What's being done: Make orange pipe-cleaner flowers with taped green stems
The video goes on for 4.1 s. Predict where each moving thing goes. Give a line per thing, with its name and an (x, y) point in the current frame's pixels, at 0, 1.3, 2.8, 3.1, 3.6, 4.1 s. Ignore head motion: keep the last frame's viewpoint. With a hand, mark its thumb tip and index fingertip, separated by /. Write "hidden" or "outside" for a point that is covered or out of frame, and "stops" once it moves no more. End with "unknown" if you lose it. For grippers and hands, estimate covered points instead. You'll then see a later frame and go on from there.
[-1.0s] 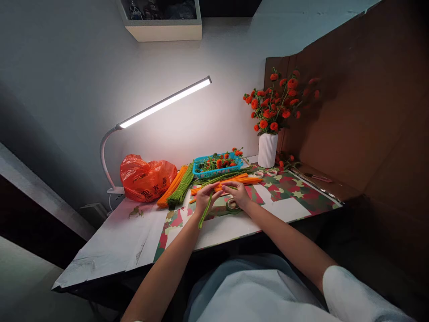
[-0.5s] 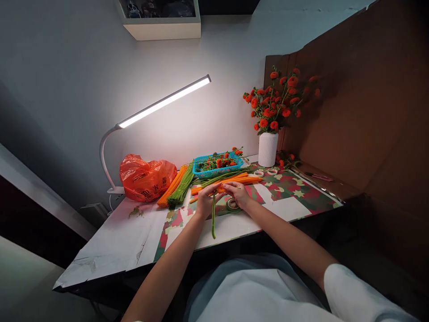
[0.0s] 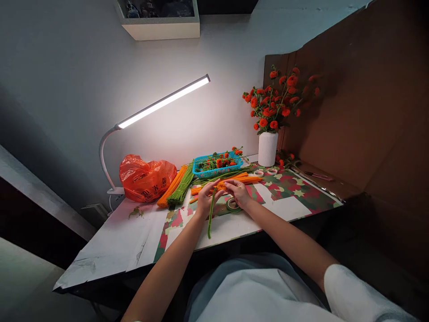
left hand: (224, 191)/(221, 180) (218, 203)/(217, 205) (220, 191)/(224, 193) (218, 187)/(218, 186) (222, 194)/(223, 185) (222, 192)/(223, 186)
right hand: (224, 184)/(225, 183) (223, 205)/(218, 200) (220, 188)/(218, 192) (222, 186)/(222, 192) (222, 188)/(223, 192) (222, 190)/(224, 194)

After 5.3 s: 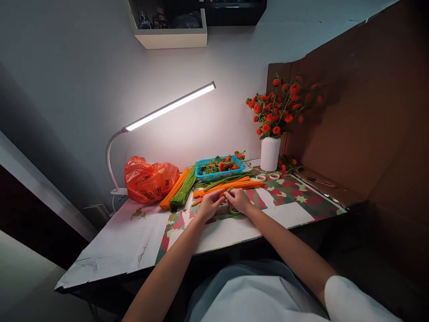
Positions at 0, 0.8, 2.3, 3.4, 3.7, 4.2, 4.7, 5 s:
left hand: (227, 197)/(227, 190) (224, 193)/(226, 191) (220, 191)/(222, 185) (221, 194)/(224, 185) (219, 190)/(221, 185) (220, 192)/(222, 189) (218, 190)/(220, 184) (220, 193)/(219, 188)
right hand: (224, 193)/(228, 202) (226, 193)/(225, 197) (217, 191)/(222, 195) (220, 191)/(225, 195) (219, 190)/(223, 194) (220, 193)/(224, 196) stops

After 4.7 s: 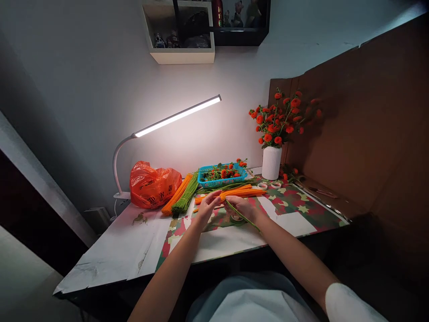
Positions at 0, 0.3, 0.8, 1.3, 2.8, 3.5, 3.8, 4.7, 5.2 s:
left hand: (220, 197)/(222, 192) (222, 200)/(222, 195) (224, 201)/(223, 197) (225, 202)/(224, 205) (222, 198)/(223, 197) (223, 199)/(221, 198) (222, 200)/(221, 198) (221, 198)/(222, 197) (220, 196)/(218, 191)
right hand: (224, 199)/(227, 204) (223, 198)/(228, 203) (224, 200)/(228, 204) (224, 202)/(228, 208) (225, 198)/(224, 198) (221, 202)/(221, 196) (220, 203)/(221, 199) (221, 202)/(220, 196) (222, 203)/(221, 194)

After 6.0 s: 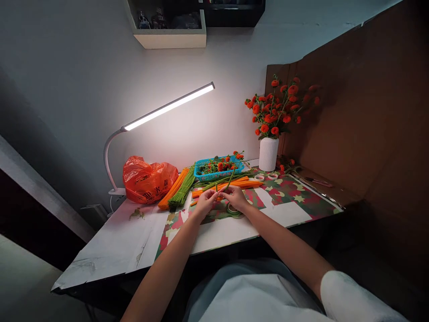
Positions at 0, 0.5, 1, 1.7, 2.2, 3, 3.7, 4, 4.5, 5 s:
left hand: (221, 193)/(218, 196) (219, 191)/(218, 193) (219, 190)/(218, 192) (218, 189)/(219, 194) (219, 190)/(218, 194) (216, 187)/(213, 191) (216, 188)/(216, 189) (217, 187)/(216, 190) (218, 187)/(216, 191) (219, 189)/(222, 188)

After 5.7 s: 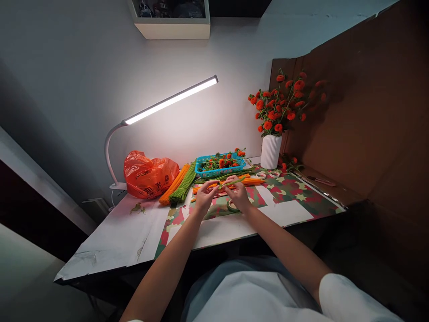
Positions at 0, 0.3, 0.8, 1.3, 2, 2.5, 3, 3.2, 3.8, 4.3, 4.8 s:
left hand: (220, 186)/(219, 182) (221, 189)/(220, 185) (219, 186)/(219, 188) (221, 186)/(220, 188) (220, 186)/(219, 187) (221, 187)/(220, 188) (218, 185)/(218, 186) (218, 184)/(217, 185) (222, 190)/(221, 193) (217, 185)/(214, 188) (219, 188)/(215, 190)

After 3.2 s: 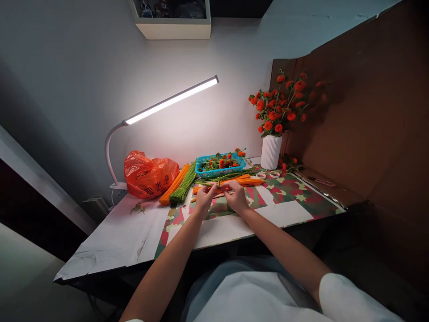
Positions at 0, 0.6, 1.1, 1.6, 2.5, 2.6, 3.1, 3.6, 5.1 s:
left hand: (218, 184)/(217, 185) (222, 190)/(221, 193) (217, 186)/(214, 188) (219, 188)/(215, 190) (212, 181)/(219, 188) (219, 186)/(220, 189) (220, 189)/(220, 193) (220, 187)/(219, 190) (221, 191)/(222, 192)

